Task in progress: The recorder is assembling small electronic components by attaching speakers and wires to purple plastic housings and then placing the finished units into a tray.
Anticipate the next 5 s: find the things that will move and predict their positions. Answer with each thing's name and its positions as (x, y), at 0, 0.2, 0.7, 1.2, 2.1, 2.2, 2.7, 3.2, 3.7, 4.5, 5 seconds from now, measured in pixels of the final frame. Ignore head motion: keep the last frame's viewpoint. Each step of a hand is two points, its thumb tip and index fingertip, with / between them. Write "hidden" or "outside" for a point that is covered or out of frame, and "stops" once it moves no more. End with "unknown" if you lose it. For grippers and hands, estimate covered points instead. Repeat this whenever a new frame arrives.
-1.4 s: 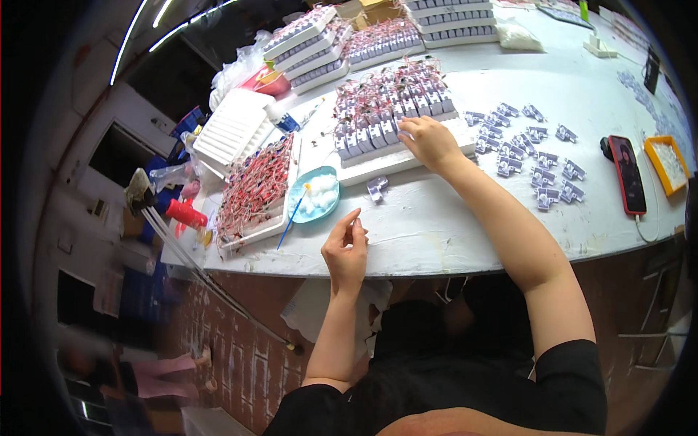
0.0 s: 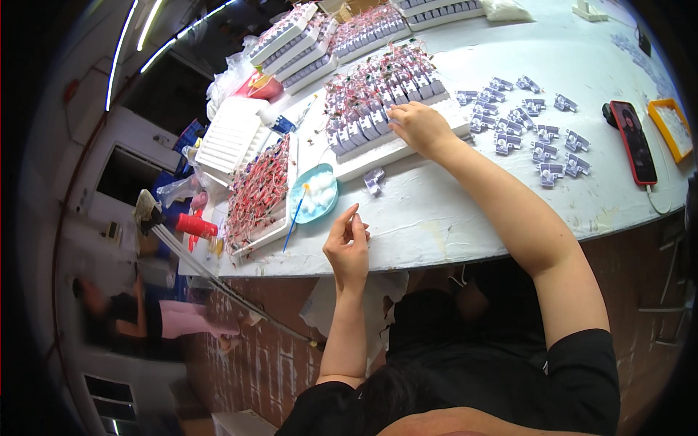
right hand: (390, 127)/(389, 115) (392, 125)/(392, 113) (399, 121)/(396, 110) stops

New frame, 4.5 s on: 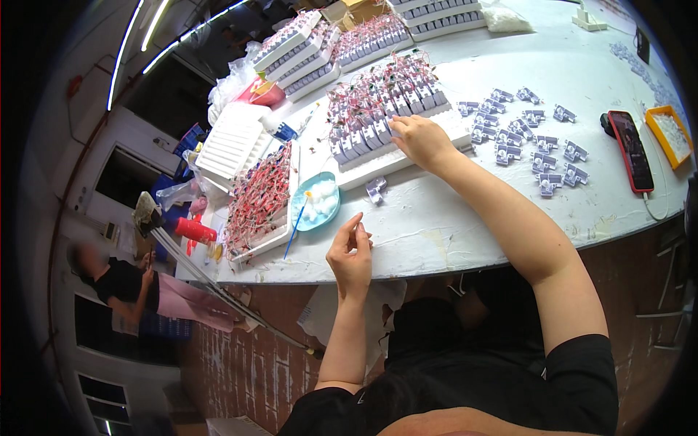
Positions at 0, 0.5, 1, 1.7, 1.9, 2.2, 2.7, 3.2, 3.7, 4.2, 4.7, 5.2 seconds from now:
purple plastic housing: (549, 184) (549, 184) (549, 184) (549, 184) (549, 184) (549, 184) (549, 184) (549, 184) (549, 184) (549, 183) (492, 212) (452, 220)
right hand: (393, 139)/(392, 125) (394, 140)/(392, 124) (394, 140)/(392, 124) (394, 140)/(392, 124) (395, 140)/(392, 123) (395, 139)/(393, 123) (405, 136)/(402, 121) (385, 134)/(388, 112) (568, 116)/(576, 121) (549, 199)/(556, 172) (493, 225)/(503, 202) (456, 234)/(463, 203)

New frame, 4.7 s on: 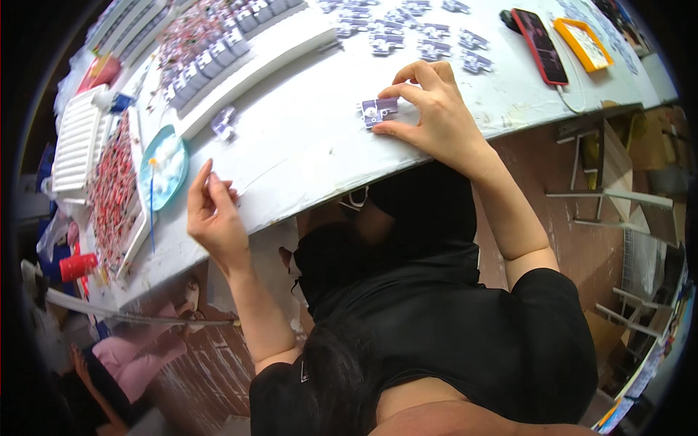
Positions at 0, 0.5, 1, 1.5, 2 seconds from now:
purple plastic housing: (378, 111) (326, 132) (323, 134) (326, 133) (327, 129)
small speaker with red wires: hidden hidden hidden (112, 273) (137, 242)
left hand: (214, 178)/(210, 161) (207, 181)/(202, 164) (111, 260)/(101, 248) (119, 279)/(117, 277) (138, 232)/(131, 228)
right hand: (381, 127)/(389, 98) (337, 147)/(337, 108) (337, 146)/(335, 108) (347, 142)/(341, 108) (351, 134)/(343, 104)

